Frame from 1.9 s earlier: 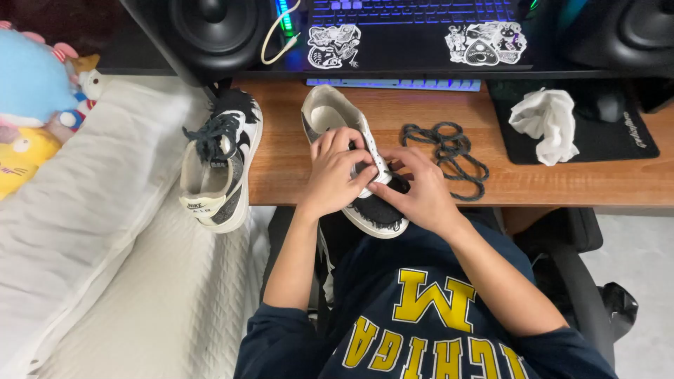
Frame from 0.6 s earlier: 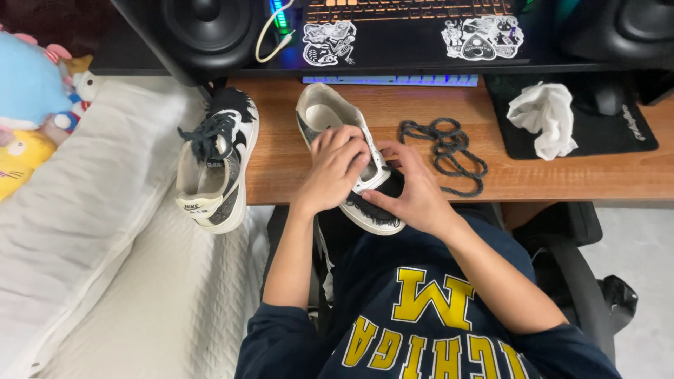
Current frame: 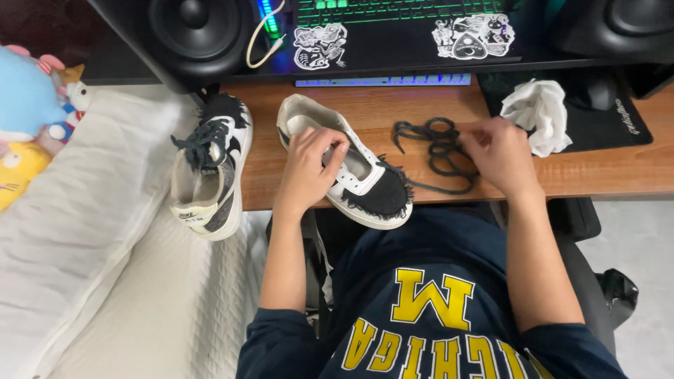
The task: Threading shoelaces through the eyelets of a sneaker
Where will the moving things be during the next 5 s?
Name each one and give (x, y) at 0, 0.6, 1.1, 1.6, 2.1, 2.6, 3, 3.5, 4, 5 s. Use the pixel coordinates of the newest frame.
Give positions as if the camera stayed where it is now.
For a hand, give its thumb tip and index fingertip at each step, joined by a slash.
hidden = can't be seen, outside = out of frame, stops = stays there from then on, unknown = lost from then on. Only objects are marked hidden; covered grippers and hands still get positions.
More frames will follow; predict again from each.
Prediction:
dark gray shoelace: (440, 152) (436, 152) (427, 138) (437, 146) (441, 147) (442, 148) (440, 143) (435, 137) (428, 164) (413, 177)
left hand: (348, 148)/(346, 148) (350, 150)/(347, 150) (352, 154)/(346, 155) (353, 188)/(351, 168) (360, 201)/(359, 177) (362, 204)/(356, 184) (370, 191)/(354, 183) (377, 191)/(352, 183) (376, 197)/(354, 184) (365, 167)/(353, 174)
right hand: (460, 138)/(468, 133) (410, 151)/(406, 138) (417, 138)/(413, 135) (382, 188)/(379, 187) (386, 188)/(384, 189) (378, 191)/(378, 181) (382, 201)/(373, 181) (373, 181)/(374, 184) (369, 181)/(374, 178) (359, 157)/(364, 148)

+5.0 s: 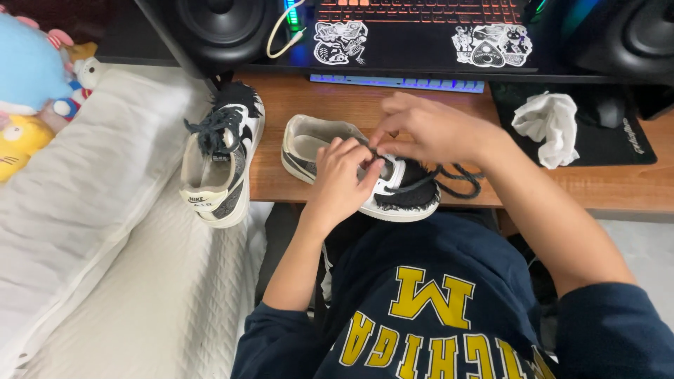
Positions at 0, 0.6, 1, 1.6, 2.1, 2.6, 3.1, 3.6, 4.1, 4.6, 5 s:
dark gray shoelace: (437, 177) (460, 146) stops
left hand: (381, 166)/(369, 171) (373, 162)/(368, 164) (380, 162)/(376, 155) (384, 159)/(386, 147) (382, 158)/(383, 149) (382, 151)/(382, 143) (364, 142)/(366, 136) (373, 147)/(360, 119) (397, 146)/(389, 143) (374, 136)/(368, 142) (329, 121)/(343, 125)
right hand: (378, 154)/(383, 147) (379, 166)/(389, 162) (390, 163)/(393, 158) (386, 160)/(385, 154) (382, 172)/(380, 157) (365, 186)/(385, 135) (364, 188)/(379, 148) (365, 163)/(372, 151) (385, 151)/(384, 154) (363, 183)/(376, 131) (358, 179)/(373, 143)

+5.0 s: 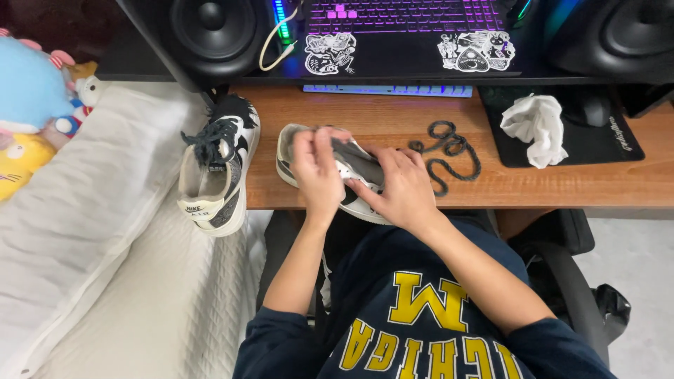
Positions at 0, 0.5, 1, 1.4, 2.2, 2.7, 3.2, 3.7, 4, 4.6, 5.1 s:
dark gray shoelace: (447, 153) (446, 152) (444, 153) (444, 154) (445, 153) (446, 151) (376, 152) (360, 152) (339, 151) (377, 149) (359, 155)
left hand: (319, 129)/(333, 132) (347, 141)/(352, 145) (398, 176)/(383, 132) (373, 172)/(387, 142) (360, 142)/(365, 135) (340, 132)/(343, 121) (386, 164)/(388, 143) (373, 146)/(374, 145) (345, 129)/(348, 128) (388, 159)/(384, 131) (376, 149)/(374, 150)
right hand: (350, 184)/(364, 149) (357, 167)/(359, 160) (366, 161)/(365, 160) (366, 161)/(367, 167) (362, 169)/(370, 155) (362, 166)/(368, 166) (372, 164)/(373, 165) (363, 173)/(369, 160) (361, 171)/(367, 160) (376, 162)/(377, 161) (363, 172)/(372, 157)

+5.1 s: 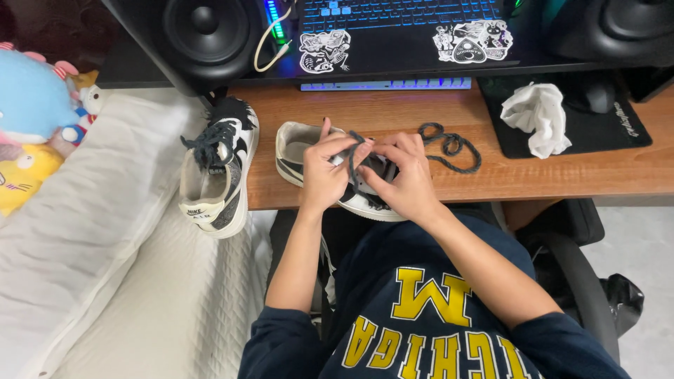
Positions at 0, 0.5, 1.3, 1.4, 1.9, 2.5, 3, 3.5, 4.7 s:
dark gray shoelace: (356, 153) (348, 150) (366, 161) (365, 163) (412, 151) (364, 161) (340, 150) (339, 146) (327, 148)
left hand: (372, 146)/(370, 147) (360, 134)/(359, 135) (377, 151)/(377, 149) (376, 151)/(375, 149) (359, 150)/(363, 152) (369, 144)/(367, 145) (335, 128)/(347, 131) (333, 127)/(345, 123) (321, 125)/(333, 121)
right hand: (361, 170)/(369, 154) (361, 166)/(369, 162) (398, 174)/(398, 154) (403, 186)/(406, 162) (519, 90)/(536, 107) (384, 177)/(392, 135) (355, 193)/(367, 132) (353, 159)/(359, 155) (347, 168)/(355, 152)

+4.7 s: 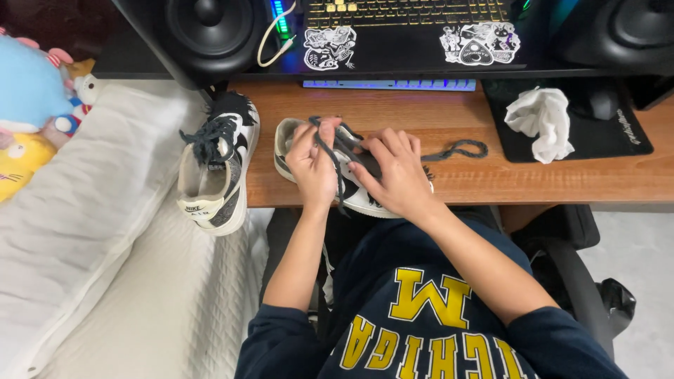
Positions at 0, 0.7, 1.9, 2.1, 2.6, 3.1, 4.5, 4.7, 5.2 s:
black and white unlaced sneaker: (352, 171) (356, 173) (358, 184) stops
dark gray shoelace: (333, 147) (360, 152) (355, 160) (344, 153) (338, 149) (363, 153) (326, 147) (327, 147) (331, 148)
left hand: (327, 124)/(340, 120) (375, 159)/(381, 140) (362, 146)/(364, 150) (350, 136)/(350, 140) (343, 131)/(344, 129) (376, 156)/(379, 141) (314, 122)/(330, 131) (307, 120)/(326, 131) (307, 121)/(323, 130)
right hand: (351, 168)/(360, 152) (366, 159)/(369, 161) (357, 195)/(368, 156) (361, 183)/(371, 157) (364, 169)/(364, 154) (371, 159)/(370, 154) (403, 145)/(403, 141) (395, 157)/(397, 145) (420, 142)/(416, 148)

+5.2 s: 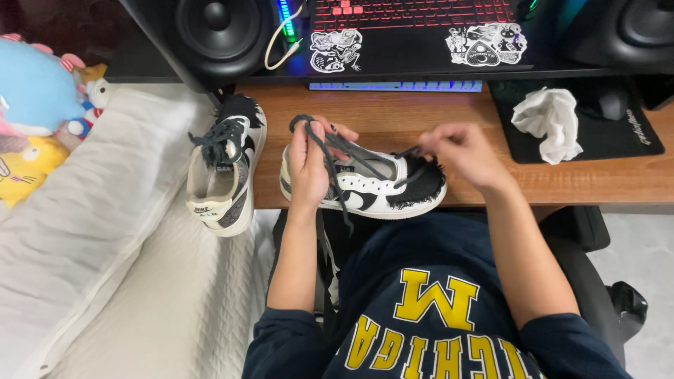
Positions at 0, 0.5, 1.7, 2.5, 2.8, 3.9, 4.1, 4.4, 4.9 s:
dark gray shoelace: (337, 149) (342, 148) (319, 149) (309, 143) (331, 126) (350, 159) (338, 153) (329, 152) (331, 155)
left hand: (313, 122)/(329, 131) (317, 122)/(333, 126) (300, 124)/(316, 128) (286, 130)/(305, 126) (336, 132)/(337, 110) (360, 130)/(366, 136) (328, 123)/(343, 129) (306, 125)/(326, 125) (307, 126)/(325, 124)
right hand: (426, 143)/(422, 149) (441, 134)/(447, 131) (361, 202)/(371, 149) (340, 159)/(343, 153) (358, 118)/(358, 134) (380, 200)/(378, 149) (379, 186)/(379, 151) (392, 162)/(384, 150) (395, 167)/(391, 154)

